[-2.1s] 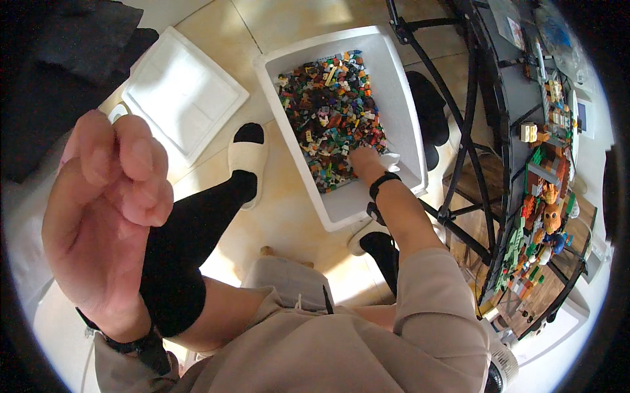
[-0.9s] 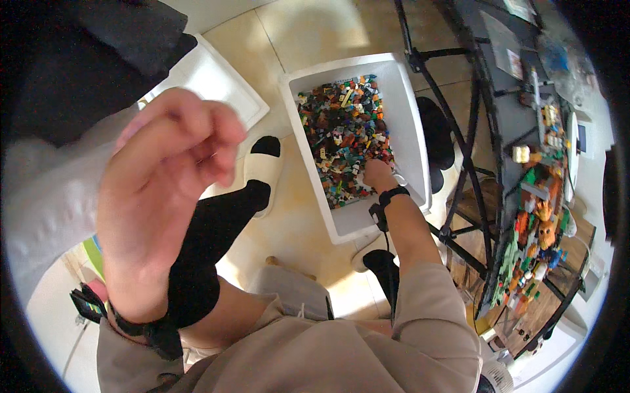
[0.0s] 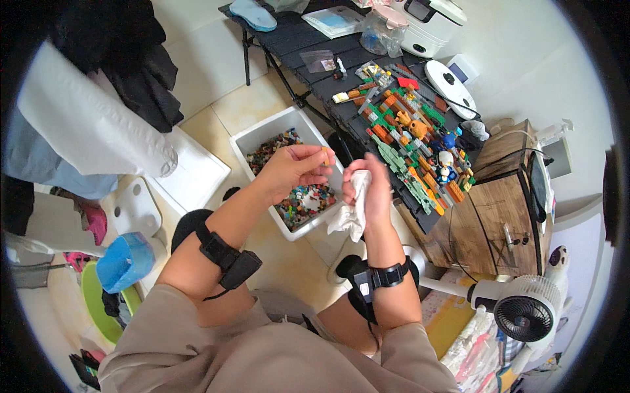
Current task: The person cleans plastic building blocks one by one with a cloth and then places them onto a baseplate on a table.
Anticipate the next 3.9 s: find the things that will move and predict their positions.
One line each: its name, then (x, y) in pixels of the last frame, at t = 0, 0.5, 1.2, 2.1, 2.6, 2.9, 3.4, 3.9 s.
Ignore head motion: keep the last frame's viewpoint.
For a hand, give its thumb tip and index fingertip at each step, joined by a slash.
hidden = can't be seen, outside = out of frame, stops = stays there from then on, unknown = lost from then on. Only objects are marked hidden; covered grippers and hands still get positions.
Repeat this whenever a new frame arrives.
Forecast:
white cloth: (353, 206) (349, 204) hidden (298, 180) (326, 193) (287, 165) (298, 161) (286, 158)
left hand: (322, 153)/(329, 156) (316, 155)/(319, 144) (246, 111)/(248, 110) (243, 108)/(248, 109) (228, 110)/(233, 109) (224, 108)/(230, 107) (215, 118)/(220, 115) (230, 118)/(233, 112)
right hand: (370, 158)/(353, 168) (341, 167)/(340, 161) (286, 182)/(282, 177) (278, 152)/(279, 153) (298, 198)/(301, 193) (261, 164)/(260, 161) (272, 148)/(280, 147) (283, 125)/(277, 135)

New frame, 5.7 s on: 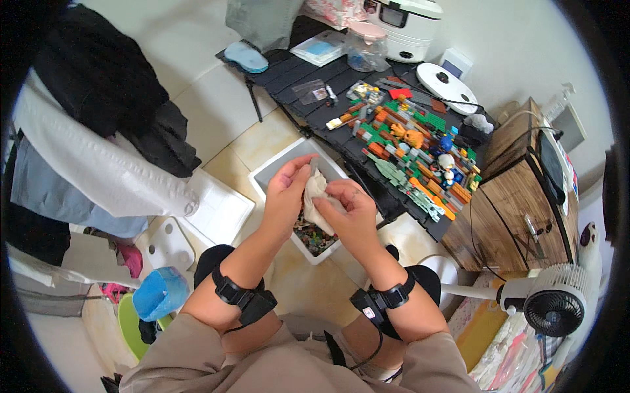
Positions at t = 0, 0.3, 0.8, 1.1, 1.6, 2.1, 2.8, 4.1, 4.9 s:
white cloth: (317, 199) (343, 181) (359, 184) (348, 188) (351, 185) (350, 188) (353, 204) (363, 197) (367, 197)
long gray building block: (314, 165) (318, 170) (326, 180) (325, 178) (317, 177) (322, 167) (337, 185) (337, 176) (345, 174)
left hand: (308, 167)/(318, 159) (329, 178)/(338, 168) (319, 173)/(337, 166) (318, 169)/(335, 166) (316, 169)/(326, 163) (315, 166)/(326, 160) (338, 192)/(342, 181) (342, 180)/(350, 167) (350, 179)/(350, 170)
right hand: (319, 200)/(325, 191) (348, 174)/(353, 176) (363, 176)/(374, 162) (348, 182)/(369, 147) (359, 176)/(371, 177) (353, 178)/(358, 174) (352, 187)/(353, 180) (359, 176)/(361, 171) (372, 173)/(369, 170)

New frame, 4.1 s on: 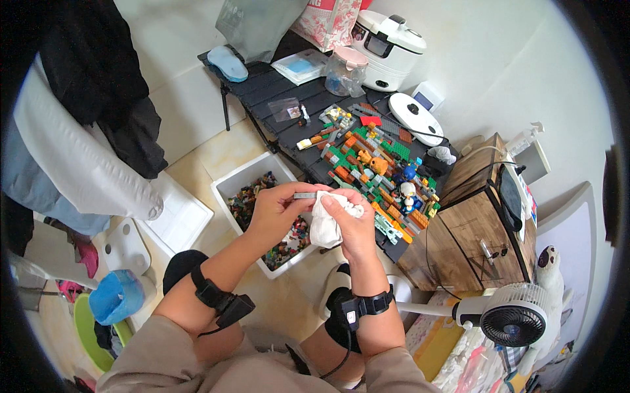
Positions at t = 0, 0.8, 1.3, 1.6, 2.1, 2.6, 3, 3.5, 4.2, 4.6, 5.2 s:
long gray building block: (305, 196) (313, 194) (315, 202) (314, 197) (317, 198) (316, 190) (315, 184) (318, 196) (322, 197) stops
left hand: (310, 200)/(319, 188) (318, 200)/(318, 191) (314, 211)/(319, 204) (316, 203)/(318, 191) (312, 202)/(318, 191) (313, 204)/(320, 194) (311, 189)/(317, 175) (313, 189)/(324, 180) (318, 196)/(328, 191) (319, 199)/(328, 194) (317, 189)/(331, 188)
right hand: (328, 198)/(329, 193) (340, 196)/(337, 193) (328, 203)/(331, 202) (334, 195)/(336, 194) (328, 202)/(332, 197) (334, 193)/(335, 194) (332, 197)/(331, 190) (337, 198)/(337, 194) (337, 199)/(340, 190) (336, 196)/(335, 189) (339, 192)/(335, 185)

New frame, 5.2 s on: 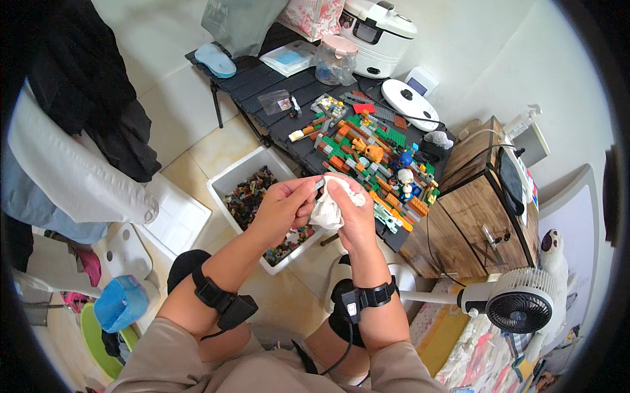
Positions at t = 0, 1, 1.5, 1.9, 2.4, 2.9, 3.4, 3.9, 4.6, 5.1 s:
white cloth: (331, 202) (338, 207) (334, 209) (336, 208) (324, 222) (329, 223) (326, 213) (351, 212) (342, 218) (336, 206)
left hand: (310, 181)/(325, 180) (311, 189)/(321, 189) (316, 196)/(325, 193) (316, 191)/(326, 189) (308, 186)/(319, 185) (317, 188)/(327, 187) (314, 192)/(323, 190) (311, 182)/(324, 181) (316, 192)/(325, 196) (304, 186)/(315, 182)
right hand: (334, 184)/(329, 176) (345, 185)/(339, 178) (333, 189)/(328, 184) (333, 186)/(337, 190) (316, 203)/(325, 206) (321, 205)/(328, 207) (323, 195)/(330, 202) (348, 191)/(347, 187) (340, 196)/(350, 186) (340, 190)/(346, 186)

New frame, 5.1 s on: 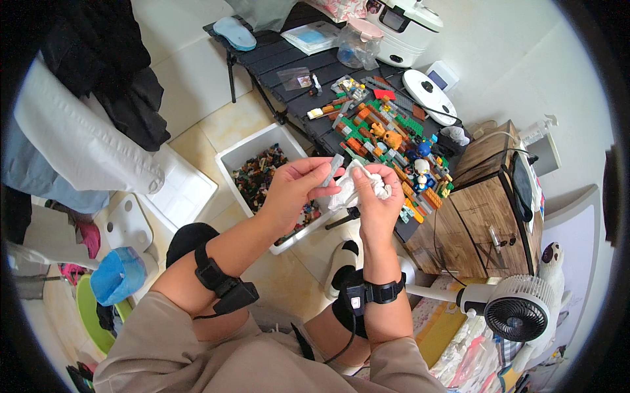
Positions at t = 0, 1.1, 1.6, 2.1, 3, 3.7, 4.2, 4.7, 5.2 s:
white cloth: (353, 188) (348, 204) (346, 200) (348, 192) (355, 204) (357, 204) (355, 198) stops
long gray building block: (333, 170) (318, 156) (317, 160) (329, 179) (336, 178) (339, 174) (345, 183) (341, 175) (344, 173)
left hand: (323, 164)/(334, 161) (313, 152)/(320, 149) (314, 154)/(320, 157) (326, 172)/(333, 176) (330, 186)/(337, 176) (333, 184)/(341, 172) (342, 193)/(351, 183) (339, 187)/(347, 170) (333, 189)/(335, 164)
right hand: (359, 172)/(365, 169) (336, 182)/(341, 173) (343, 181)/(352, 183) (344, 177)/(349, 172) (350, 181)/(343, 180) (358, 179)/(354, 172) (357, 171)/(350, 179) (357, 173)/(344, 172) (365, 170)/(359, 165)

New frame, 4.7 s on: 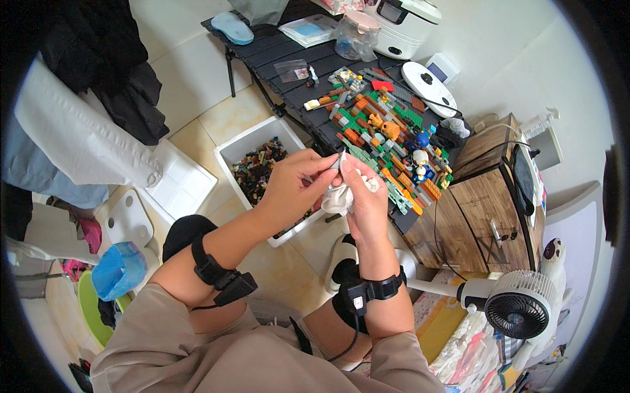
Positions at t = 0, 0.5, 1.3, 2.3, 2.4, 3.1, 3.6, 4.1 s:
white cloth: (345, 193) (349, 190) (348, 186) (340, 186) (340, 187) (330, 200) (348, 188) (351, 181)
left hand: (334, 177)/(342, 159) (328, 178)/(330, 153) (330, 150)/(348, 146) (324, 149)/(338, 146) (324, 151)/(338, 148) (323, 151)/(337, 148) (327, 154)/(338, 148) (329, 182)/(337, 166)
right hand: (352, 162)/(340, 161) (360, 159)/(355, 155) (333, 177)/(340, 171) (329, 170)/(335, 172) (330, 169)/(336, 171) (318, 180)/(325, 183) (358, 159)/(355, 150) (344, 168)/(346, 163)

